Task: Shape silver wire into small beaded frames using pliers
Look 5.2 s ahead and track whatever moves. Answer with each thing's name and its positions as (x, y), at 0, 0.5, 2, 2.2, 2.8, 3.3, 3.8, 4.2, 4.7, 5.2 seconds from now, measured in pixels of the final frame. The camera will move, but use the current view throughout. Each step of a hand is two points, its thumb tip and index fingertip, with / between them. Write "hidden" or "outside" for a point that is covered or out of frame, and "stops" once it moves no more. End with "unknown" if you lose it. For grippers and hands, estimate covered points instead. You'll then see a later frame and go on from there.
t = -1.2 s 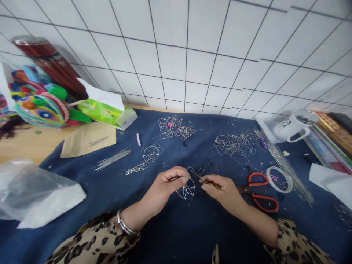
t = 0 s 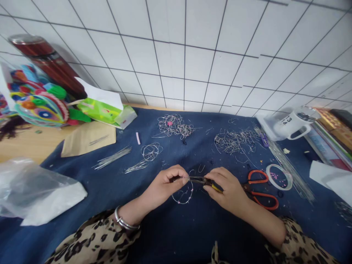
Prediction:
right hand: (208, 186)/(205, 180) (208, 186)/(205, 180) (206, 189)/(204, 184) (206, 189)/(203, 185) (206, 191)/(204, 187) (207, 191)/(204, 188) (207, 191)/(204, 186) stops

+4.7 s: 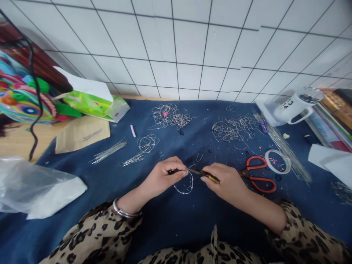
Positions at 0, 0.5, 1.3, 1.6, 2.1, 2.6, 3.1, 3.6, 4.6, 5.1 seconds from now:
left hand: (187, 173)/(189, 172) (187, 171)/(190, 172) (186, 170)/(188, 173) (187, 172)/(189, 174) (188, 173)/(190, 175) (188, 173)/(189, 175) stops
right hand: (204, 178)/(202, 172) (205, 177)/(204, 173) (207, 177)/(204, 171) (207, 177)/(204, 170) (206, 177)/(204, 173) (206, 179)/(204, 172) (207, 179)/(204, 169) (213, 175)/(203, 168) (207, 182)/(204, 174) (209, 177)/(204, 167)

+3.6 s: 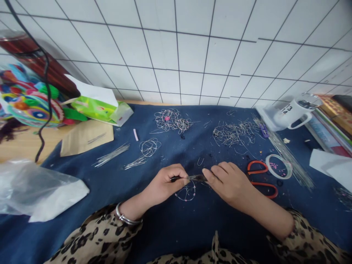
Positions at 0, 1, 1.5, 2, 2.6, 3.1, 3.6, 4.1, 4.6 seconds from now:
left hand: (188, 179)/(188, 184) (189, 179)/(190, 183) (189, 178)/(190, 182) (188, 177)/(190, 180) (188, 177)/(189, 182) (189, 178)/(190, 182) (188, 177)/(193, 178) (187, 178)/(192, 176) (186, 178)/(192, 175)
right hand: (213, 180)/(204, 172) (208, 186)/(205, 178) (209, 182)/(205, 171) (210, 183)/(205, 172) (210, 182)/(205, 172) (214, 180)/(206, 172) (209, 184)/(207, 177) (209, 185)/(207, 181) (209, 185)/(208, 182)

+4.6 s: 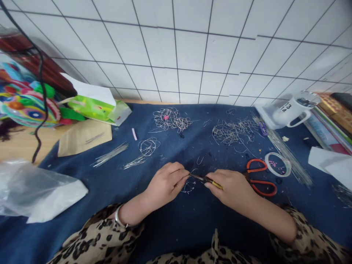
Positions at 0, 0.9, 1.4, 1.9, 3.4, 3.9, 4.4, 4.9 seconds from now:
yellow-and-black handled pliers: (208, 180) (206, 179) (205, 177) (212, 169) (205, 178) stops
right hand: (208, 183)/(207, 181) (206, 183)/(204, 180) (207, 182)/(205, 172) (213, 176)/(210, 166) (205, 183)/(203, 176) stops

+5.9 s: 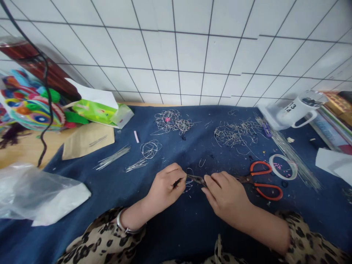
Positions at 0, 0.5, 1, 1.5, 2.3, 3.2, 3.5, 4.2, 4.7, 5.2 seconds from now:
right hand: (206, 189)/(204, 178) (207, 186)/(204, 179) (207, 188)/(205, 178) (205, 189)/(204, 178) (206, 186)/(204, 180) (204, 189)/(202, 187) (205, 189)/(203, 184) (206, 189)/(204, 181) (206, 191)/(204, 186) (206, 190)/(205, 185)

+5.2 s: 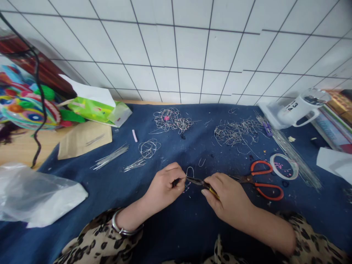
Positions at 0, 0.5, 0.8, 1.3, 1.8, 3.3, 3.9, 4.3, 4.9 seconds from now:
left hand: (181, 180)/(187, 184) (181, 180)/(187, 184) (180, 180)/(186, 184) (180, 180)/(184, 186) (183, 179)/(184, 184) (185, 174)/(189, 177) (187, 175)/(186, 178) (187, 174)/(184, 181) (186, 174)/(184, 181)

